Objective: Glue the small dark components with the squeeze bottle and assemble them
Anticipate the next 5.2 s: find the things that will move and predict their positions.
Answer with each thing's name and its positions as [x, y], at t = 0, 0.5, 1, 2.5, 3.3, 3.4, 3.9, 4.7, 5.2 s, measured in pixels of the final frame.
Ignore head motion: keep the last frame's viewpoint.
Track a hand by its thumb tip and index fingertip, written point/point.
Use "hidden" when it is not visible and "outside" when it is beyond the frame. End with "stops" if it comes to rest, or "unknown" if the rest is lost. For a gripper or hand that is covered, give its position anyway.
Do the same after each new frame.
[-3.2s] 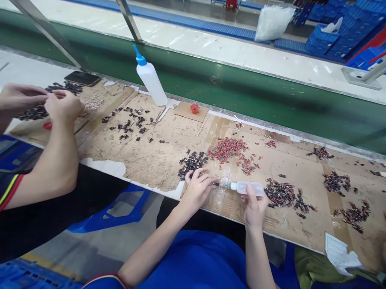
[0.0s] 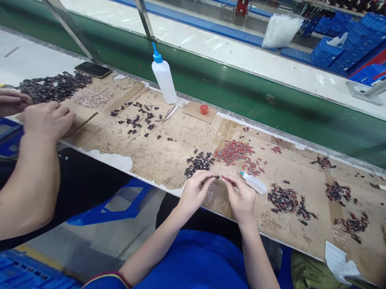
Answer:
small squeeze bottle with teal tip: [255, 183] [255, 183] [255, 183] [255, 183] [268, 195] [267, 194] [253, 190] [252, 188] [251, 188]
small dark component: [217, 177] [223, 187] [224, 192] hidden hidden hidden hidden hidden hidden
tiny red component: [222, 177] [225, 188] [225, 192] hidden hidden hidden hidden hidden hidden
left hand: [213, 178]/[218, 177] [221, 187]/[227, 187] [224, 192]/[227, 193] [213, 174]/[217, 174] [222, 183]/[225, 186] stops
right hand: [225, 181]/[221, 179] [233, 193]/[223, 190] [232, 198]/[223, 194] [284, 197]/[286, 194] [270, 193]/[264, 189] [269, 190]/[264, 188] [250, 185]/[248, 191] [250, 184]/[247, 188] [249, 184]/[245, 187]

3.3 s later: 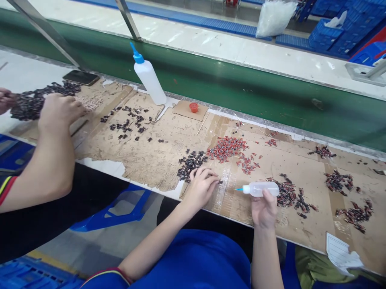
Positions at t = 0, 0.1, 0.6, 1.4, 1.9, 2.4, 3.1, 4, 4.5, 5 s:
small squeeze bottle with teal tip: [261, 189] [260, 189] [246, 185] [245, 184] [243, 183] [249, 179] [250, 174] stops
small dark component: [220, 181] [220, 182] [221, 182] [220, 182] [220, 182] [220, 182] [213, 174] [221, 186] [224, 192] [224, 192]
tiny red component: hidden hidden hidden hidden hidden hidden [225, 166] [223, 186] [225, 192] [225, 192]
left hand: [216, 181]/[220, 183] [216, 179]/[220, 180] [216, 182]/[220, 181] [216, 182]/[220, 182] [216, 182]/[220, 181] [215, 180]/[220, 182] [209, 176]/[215, 175] [222, 186]/[224, 186] [224, 193]/[227, 192] [221, 192]/[224, 192]
right hand: [263, 187]/[259, 184] [263, 185]/[259, 183] [243, 181]/[242, 186] [244, 179]/[242, 183] [242, 179]/[240, 183] [251, 182]/[265, 179] [229, 168]/[225, 168] [231, 190]/[219, 189] [232, 198]/[222, 194] [229, 195]/[222, 193]

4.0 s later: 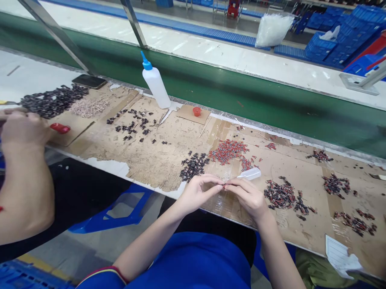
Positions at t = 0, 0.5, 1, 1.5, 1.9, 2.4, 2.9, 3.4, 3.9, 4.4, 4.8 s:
small squeeze bottle with teal tip: [250, 174] [250, 174] [250, 174] [250, 174] [250, 174] [250, 174] [252, 177] [260, 182] [247, 185] [240, 182] [240, 184]
small dark component: [223, 186] [226, 192] [226, 192] [230, 191] [238, 193] hidden hidden hidden hidden hidden hidden
tiny red component: [224, 186] [227, 192] [227, 192] [231, 192] [239, 193] hidden hidden hidden hidden hidden hidden
left hand: [223, 186]/[226, 187] [226, 193]/[229, 192] [223, 192]/[226, 193] [226, 194]/[230, 194] [234, 196]/[238, 194] [206, 162]/[212, 164] [202, 159]/[207, 163] [211, 168]/[216, 171] [213, 185]/[219, 182] [215, 186]/[218, 185] [215, 186]/[217, 186]
right hand: [233, 190]/[221, 189] [234, 197]/[224, 194] [231, 195]/[224, 193] [232, 195]/[230, 192] [240, 198]/[238, 195] [275, 182]/[282, 181] [247, 168]/[254, 169] [269, 175]/[258, 178] [245, 181]/[244, 189] [237, 181]/[236, 187] [238, 182]/[236, 187]

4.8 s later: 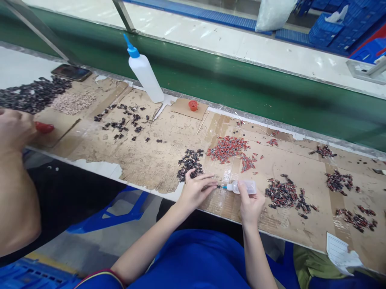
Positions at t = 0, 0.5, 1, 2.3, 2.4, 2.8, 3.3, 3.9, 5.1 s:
small squeeze bottle with teal tip: [242, 187] [240, 187] [250, 188] [228, 202] [228, 202] [228, 202] [228, 202] [228, 202] [252, 196]
small dark component: [218, 186] [218, 186] [219, 186] [205, 175] [207, 173] [212, 168] [215, 169] [218, 169] hidden
left hand: [215, 186]/[217, 186] [215, 185]/[218, 185] [214, 184]/[218, 185] [200, 176]/[206, 175] [202, 175]/[208, 174] [208, 172]/[212, 169] [214, 172]/[216, 170] [214, 172]/[217, 169] [199, 170]/[210, 174]
right hand: [239, 182]/[237, 187] [237, 182]/[236, 187] [245, 183]/[244, 186] [220, 163]/[217, 164] [219, 165]/[217, 165] [214, 168]/[213, 169] [217, 170]/[218, 168] [220, 170]/[217, 166] [246, 199]/[250, 194]

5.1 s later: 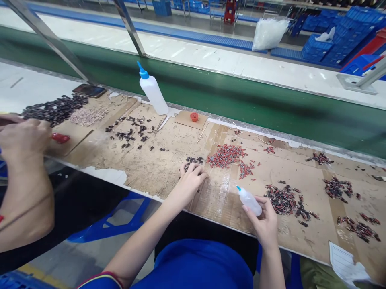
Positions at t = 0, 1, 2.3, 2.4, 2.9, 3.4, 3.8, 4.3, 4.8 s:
small squeeze bottle with teal tip: [249, 201] [234, 189] [230, 189] [229, 189] [243, 190] hidden hidden hidden [250, 197]
small dark component: hidden [211, 186] [211, 186] [211, 186] [211, 186] [211, 182] [207, 178] [210, 177] [215, 180]
tiny red component: hidden hidden hidden hidden hidden hidden hidden [222, 170] [218, 179]
left hand: [199, 177]/[210, 180] [206, 185]/[211, 184] [206, 185]/[210, 185] [206, 186]/[210, 185] [207, 186]/[210, 186] [206, 183]/[210, 182] [202, 178]/[207, 178] [208, 179]/[212, 176] [212, 182]/[217, 180]
right hand: [243, 205]/[248, 200] [235, 185]/[234, 192] [231, 185]/[233, 192] [231, 185]/[232, 192] [241, 187]/[247, 187] [230, 164]/[227, 168] [234, 167]/[231, 168] [223, 171]/[221, 171] [218, 179]/[216, 179]

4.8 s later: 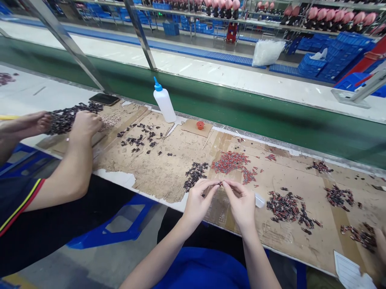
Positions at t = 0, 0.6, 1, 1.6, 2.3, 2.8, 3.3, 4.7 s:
small squeeze bottle with teal tip: [259, 200] [259, 200] [259, 200] [259, 200] [251, 195] [258, 199] [249, 197] [250, 197]
small dark component: [220, 184] [224, 187] [224, 190] [246, 191] hidden hidden hidden hidden
tiny red component: [223, 183] [225, 186] [225, 189] [248, 191] hidden hidden hidden hidden
left hand: [217, 186]/[222, 185] [222, 189]/[225, 189] [220, 192]/[225, 192] [232, 193]/[235, 182] [207, 167]/[209, 170] [224, 196]/[227, 195] stops
right hand: [223, 183]/[220, 183] [226, 188]/[224, 187] [227, 191]/[224, 190] [252, 193]/[250, 191] [245, 199]/[248, 193] [283, 218]/[279, 195] [253, 198]/[249, 192] [249, 193]/[249, 198]

